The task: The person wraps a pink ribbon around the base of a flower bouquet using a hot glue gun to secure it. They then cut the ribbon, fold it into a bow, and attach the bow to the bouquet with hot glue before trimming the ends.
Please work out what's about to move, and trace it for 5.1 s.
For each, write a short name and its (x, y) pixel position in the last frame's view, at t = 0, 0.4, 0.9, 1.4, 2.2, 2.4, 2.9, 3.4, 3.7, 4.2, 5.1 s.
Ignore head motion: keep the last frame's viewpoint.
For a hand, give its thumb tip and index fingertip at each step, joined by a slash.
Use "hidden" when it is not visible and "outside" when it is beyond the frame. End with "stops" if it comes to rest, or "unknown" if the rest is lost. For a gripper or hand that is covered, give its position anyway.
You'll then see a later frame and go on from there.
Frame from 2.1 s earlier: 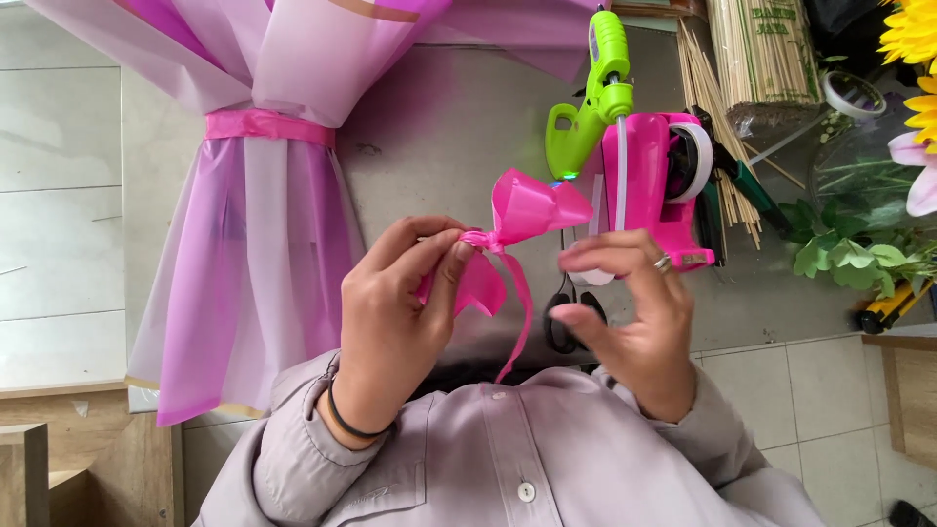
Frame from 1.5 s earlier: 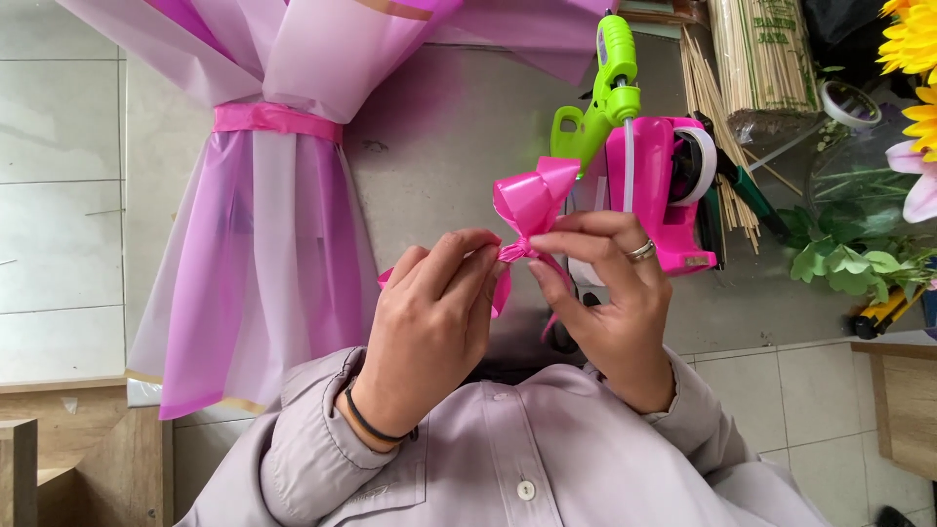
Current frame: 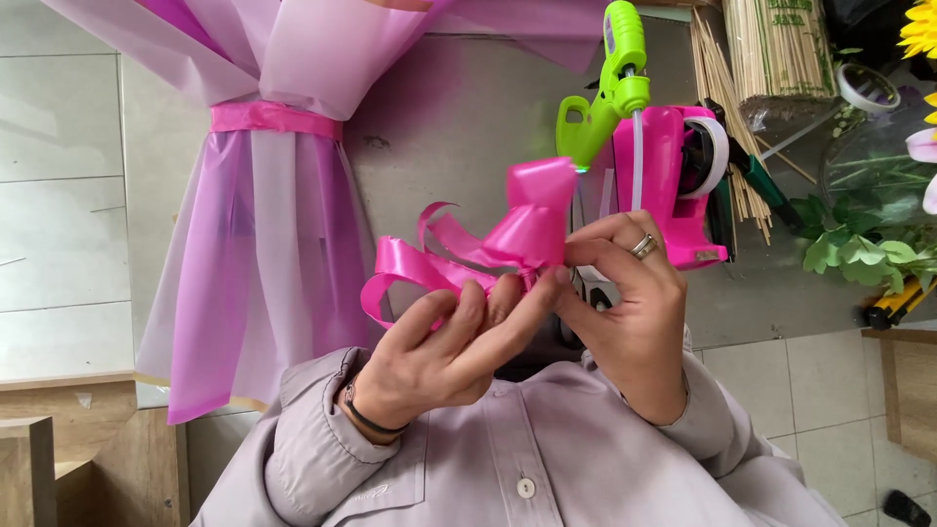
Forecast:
pink satin ribbon bow: (515, 255) (492, 232) (483, 219) (494, 254) (498, 240) (464, 228) (499, 261) (468, 221) (474, 228) (484, 227) (493, 204)
left hand: (495, 290)/(532, 271) (476, 262)/(491, 266) (468, 247)/(474, 256) (491, 250)/(490, 250) (487, 240)/(487, 249) (435, 227)/(452, 233) (473, 262)/(484, 263) (457, 230)/(457, 232) (468, 237)/(470, 235) (481, 233)/(485, 225) (481, 204)/(489, 201)
right hand: (544, 263)/(558, 269) (526, 241)/(510, 248) (503, 230)/(508, 224) (514, 234)/(514, 235) (556, 295)/(577, 293) (684, 249)/(676, 249) (565, 240)/(545, 211) (493, 244)/(510, 234) (486, 252)/(501, 235) (505, 242)/(511, 215) (509, 209)/(508, 213)

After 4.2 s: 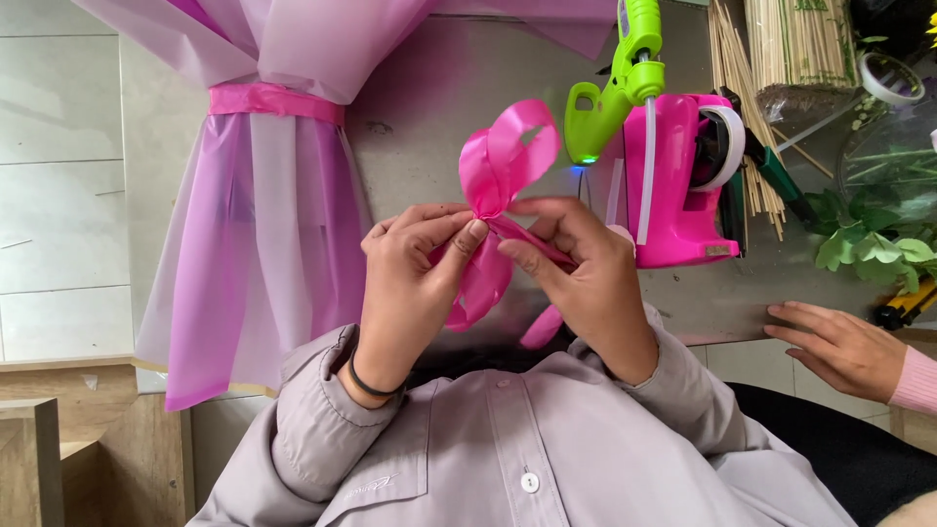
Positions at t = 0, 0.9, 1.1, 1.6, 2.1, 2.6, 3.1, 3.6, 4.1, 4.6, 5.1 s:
pink satin ribbon bow: (489, 217) (498, 193) (497, 190) (505, 211) (509, 255) (485, 183) (477, 167) (477, 155) (496, 171) (493, 164) (500, 180)
left hand: (485, 223)/(490, 215) (486, 193)/(494, 190) (488, 192)/(494, 189) (495, 212)/(505, 226) (494, 258)/(484, 271) (473, 188)/(475, 213) (457, 179)/(460, 175) (459, 170)/(462, 169) (485, 181)/(500, 172) (485, 179)/(497, 182) (491, 193)/(506, 187)
right hand: (511, 233)/(518, 205) (515, 199)/(514, 203) (515, 203)/(509, 202) (517, 238)/(513, 237) (493, 221)/(505, 214) (506, 212)/(505, 201) (526, 198)/(512, 201) (512, 194)/(513, 191) (504, 206)/(506, 201) (508, 230)/(508, 223) (514, 209)/(522, 201)

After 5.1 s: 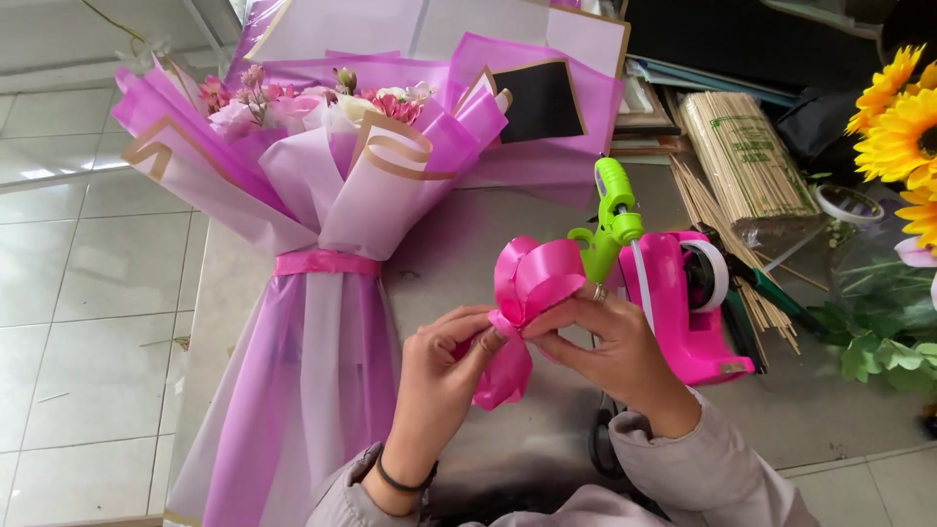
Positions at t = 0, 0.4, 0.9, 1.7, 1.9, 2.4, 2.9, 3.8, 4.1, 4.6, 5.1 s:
pink satin ribbon bow: (514, 315) (510, 310) (512, 317) (509, 315) (514, 315) (513, 317) (513, 318) (508, 313) (510, 316) (502, 310) (497, 305)
left hand: (507, 327)/(519, 321) (502, 325)/(508, 315) (502, 323)/(511, 322) (488, 334)/(511, 335) (495, 332)/(509, 329) (492, 333)/(505, 330) (496, 337)/(509, 333) (490, 333)/(500, 328) (496, 334)/(507, 331) (483, 328)/(492, 325) (477, 326)/(482, 320)
right hand: (528, 339)/(534, 331) (536, 314)/(535, 312) (543, 325)/(530, 310) (503, 372)/(512, 349) (515, 335)/(542, 323) (520, 328)/(534, 336) (527, 323)/(532, 328) (517, 333)/(532, 317) (524, 314)/(524, 314) (535, 323)/(517, 303) (579, 303)/(563, 259)

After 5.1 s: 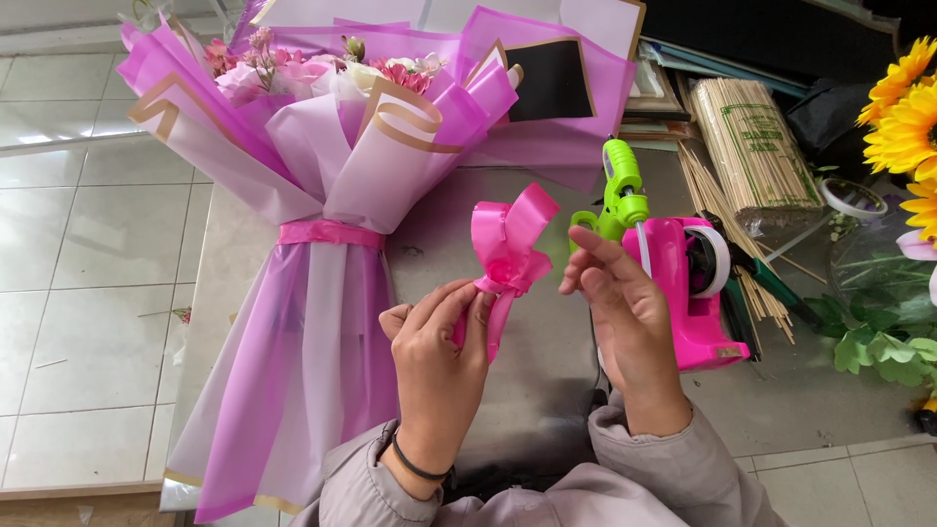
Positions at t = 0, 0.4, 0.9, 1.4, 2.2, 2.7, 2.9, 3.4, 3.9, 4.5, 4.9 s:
pink satin ribbon bow: (504, 278) (503, 282) (512, 284) (517, 289) (527, 315) (500, 305) (476, 301) (514, 346) (520, 352) (540, 379) (514, 335)
left hand: (483, 298)/(488, 292) (485, 298)/(489, 296) (489, 300)/(494, 299) (492, 301)/(497, 304) (519, 331)/(519, 278) (503, 317)/(518, 277) (483, 313)/(496, 262) (519, 355)/(533, 290) (521, 354)/(540, 288) (547, 389)/(562, 321) (521, 355)/(524, 288)
right hand: (584, 278)/(570, 236) (566, 292)/(585, 294) (553, 312)/(550, 275) (552, 304)/(538, 290) (535, 328)/(528, 312) (542, 327)/(528, 313) (562, 340)/(549, 334) (532, 353)/(524, 351) (537, 348)/(530, 345) (532, 349)/(531, 341) (537, 350)/(538, 347)

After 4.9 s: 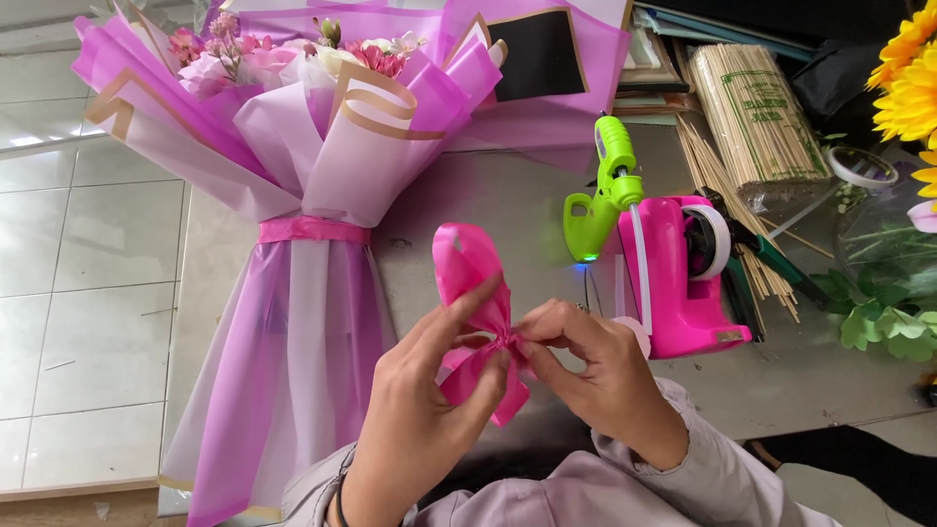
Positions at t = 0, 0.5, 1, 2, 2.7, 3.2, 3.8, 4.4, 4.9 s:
pink satin ribbon bow: (496, 337) (493, 341) (494, 321) (532, 342) (518, 329) (501, 380) (438, 307) (479, 321) (507, 326)
left hand: (502, 359)/(503, 289) (502, 354)/(464, 283) (504, 355)/(449, 262) (524, 354)/(506, 385) (509, 339)/(522, 328) (513, 387)/(509, 405) (440, 305)/(459, 329) (473, 310)/(483, 341) (500, 354)/(499, 289)
right hand: (522, 351)/(524, 347) (528, 362)/(528, 362) (540, 338)/(529, 297) (543, 255)/(537, 232) (520, 338)/(513, 335) (522, 364)/(522, 352) (547, 318)/(528, 308) (493, 342)/(497, 336) (503, 328)/(499, 328)

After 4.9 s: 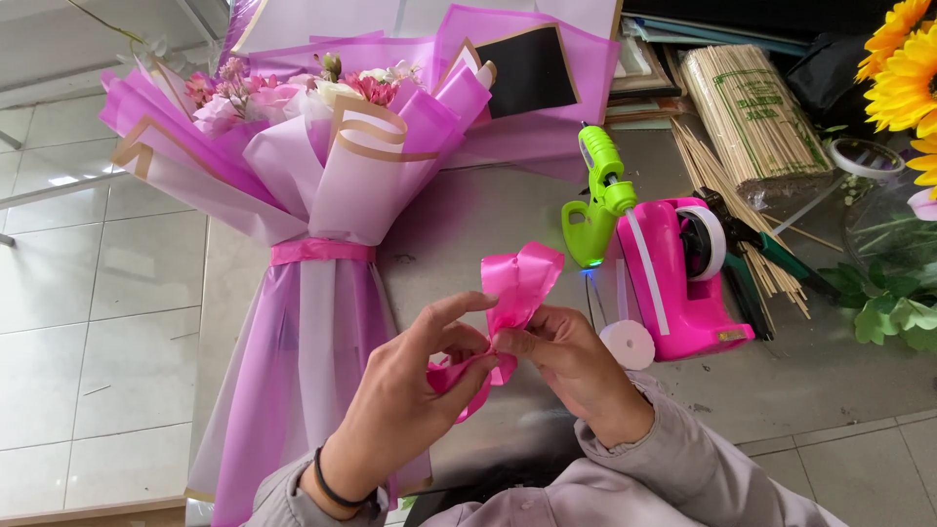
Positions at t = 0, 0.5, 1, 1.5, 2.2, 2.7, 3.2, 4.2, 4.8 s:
pink satin ribbon bow: (501, 335) (500, 318) (471, 325) (463, 333) (501, 326) (434, 308) (439, 316) (500, 364) (485, 331)
left hand: (493, 362)/(487, 300) (466, 335)/(448, 281) (466, 336)/(470, 334) (451, 333)/(460, 337) (453, 348)/(472, 348) (437, 310)/(447, 315) (420, 322)/(440, 328) (486, 365)/(475, 373) (470, 350)/(473, 347)
right hand: (499, 338)/(497, 338) (509, 343)/(522, 321) (525, 345)/(529, 346) (506, 350)/(496, 355) (531, 296)/(525, 317) (519, 348)/(517, 337) (528, 339)/(522, 309) (520, 340)/(499, 353) (495, 344)/(492, 338)

